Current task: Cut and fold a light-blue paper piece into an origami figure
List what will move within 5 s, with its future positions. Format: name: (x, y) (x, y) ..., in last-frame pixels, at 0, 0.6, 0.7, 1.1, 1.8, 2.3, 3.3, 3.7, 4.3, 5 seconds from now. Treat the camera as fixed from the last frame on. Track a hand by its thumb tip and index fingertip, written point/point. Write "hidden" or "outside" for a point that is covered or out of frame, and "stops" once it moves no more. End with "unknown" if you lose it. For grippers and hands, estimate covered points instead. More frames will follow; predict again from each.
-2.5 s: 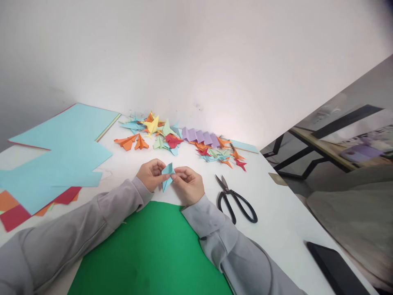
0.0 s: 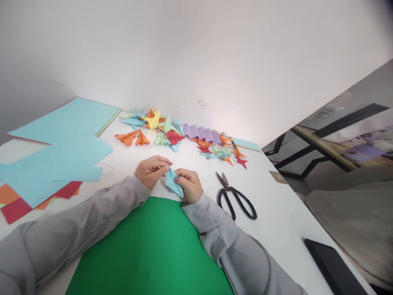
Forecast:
light-blue folded origami paper: (174, 182) (171, 179) (169, 180) (168, 181) (169, 176) (167, 178) (167, 182) (166, 184) (166, 184) (171, 173)
left hand: (169, 167)/(171, 172) (176, 172)/(171, 170) (176, 172)/(170, 171) (173, 168)/(171, 173) (168, 162)/(171, 164) (168, 163)/(170, 166) (173, 168)/(171, 171) (171, 165)/(172, 169) (172, 165)/(171, 170) (174, 167)/(170, 163)
right hand: (175, 180)/(171, 181) (172, 175)/(168, 173) (170, 173)/(166, 172) (168, 174)/(165, 172) (172, 169)/(167, 171) (168, 173)/(165, 173) (168, 174)/(165, 175) (168, 175)/(164, 175) (168, 175)/(164, 175) (171, 171)/(173, 165)

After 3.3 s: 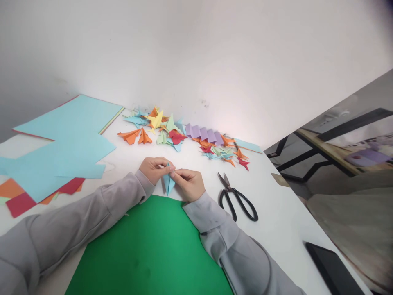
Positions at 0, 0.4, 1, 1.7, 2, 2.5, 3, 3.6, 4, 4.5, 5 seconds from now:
light-blue folded origami paper: (169, 181) (168, 183) (168, 183) (173, 172) (174, 174) (176, 163) (179, 164) (179, 165) (178, 161) (181, 159) (178, 153)
left hand: (176, 168)/(174, 170) (174, 164)/(174, 168) (175, 164)/(173, 169) (176, 166)/(172, 162) (179, 178)/(174, 165) (178, 176)/(173, 159) (178, 179)/(175, 161) (176, 174)/(174, 160) (173, 172)/(171, 156) (179, 168)/(172, 166) (179, 163)/(170, 166)
right hand: (170, 173)/(167, 174) (171, 174)/(166, 174) (170, 174)/(166, 174) (173, 170)/(175, 165) (172, 170)/(175, 167) (176, 157)/(177, 161) (172, 161)/(174, 166) (189, 153)/(177, 167) (176, 160)/(173, 158) (176, 159)/(174, 162) (173, 159)/(176, 170)

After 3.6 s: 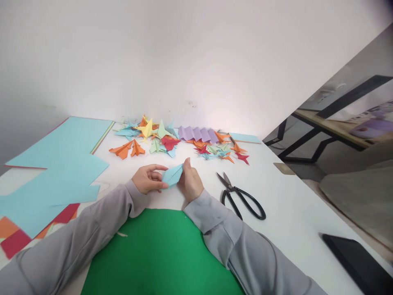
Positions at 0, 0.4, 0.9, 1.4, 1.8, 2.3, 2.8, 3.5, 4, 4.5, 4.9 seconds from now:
light-blue folded origami paper: (173, 175) (172, 171) (173, 169) (170, 163) (170, 167) (173, 172) (173, 175) (175, 179) (173, 182) (172, 178) (170, 171)
left hand: (170, 186)/(168, 170) (167, 184)/(164, 166) (172, 179)/(166, 177) (171, 175)/(164, 177) (176, 181)/(166, 178) (176, 188)/(166, 184) (175, 192)/(167, 187) (176, 185)/(169, 192) (177, 186)/(170, 194) (175, 183)/(167, 191) (172, 177)/(166, 184)
right hand: (180, 161)/(172, 177) (168, 171)/(165, 169) (168, 170)/(168, 172) (166, 170)/(171, 180) (168, 169)/(174, 181) (163, 179)/(167, 182) (170, 169)/(171, 178) (165, 175)/(173, 179) (177, 162)/(173, 179) unknown

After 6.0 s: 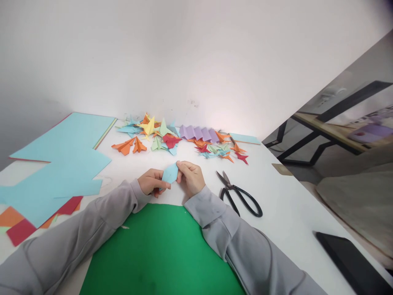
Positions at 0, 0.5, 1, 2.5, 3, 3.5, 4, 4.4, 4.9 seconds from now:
light-blue folded origami paper: (170, 174) (171, 168) (173, 167) (177, 166) (176, 167) (177, 168) (171, 178) (174, 174) (176, 172)
left hand: (173, 187)/(168, 187) (175, 181)/(171, 185) (174, 180)/(172, 184) (175, 180)/(171, 189) (174, 180)/(168, 188) (175, 180)/(169, 189) (175, 178)/(174, 190) (178, 188)/(173, 192) (176, 186)/(174, 188)
right hand: (177, 161)/(177, 175) (167, 170)/(172, 183) (170, 167)/(173, 180) (165, 177)/(170, 186) (174, 163)/(173, 183) (175, 163)/(179, 182) (168, 170)/(173, 188) (170, 167)/(172, 183) (175, 162)/(175, 179)

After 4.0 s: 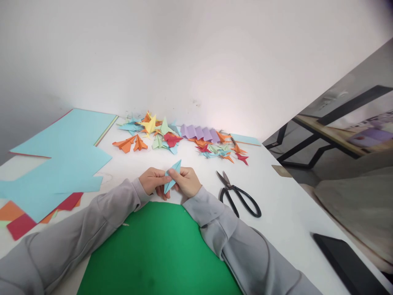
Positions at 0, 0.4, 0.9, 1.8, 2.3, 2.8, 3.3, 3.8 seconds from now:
light-blue folded origami paper: (172, 176) (175, 172) (177, 170) (177, 164) (173, 160) (173, 166) (167, 174) (170, 171)
left hand: (176, 177)/(175, 188) (179, 186)/(173, 190) (177, 185)/(174, 187) (167, 164)/(167, 163) (168, 168)/(162, 164) (171, 170)/(165, 167) (171, 167)/(164, 172) (174, 172)/(165, 169)
right hand: (170, 169)/(173, 186) (171, 166)/(173, 181) (176, 161)/(176, 178) (170, 170)/(174, 160) (175, 164)/(187, 149) (172, 166)/(171, 169) (168, 170)/(167, 175) (170, 166)/(170, 170)

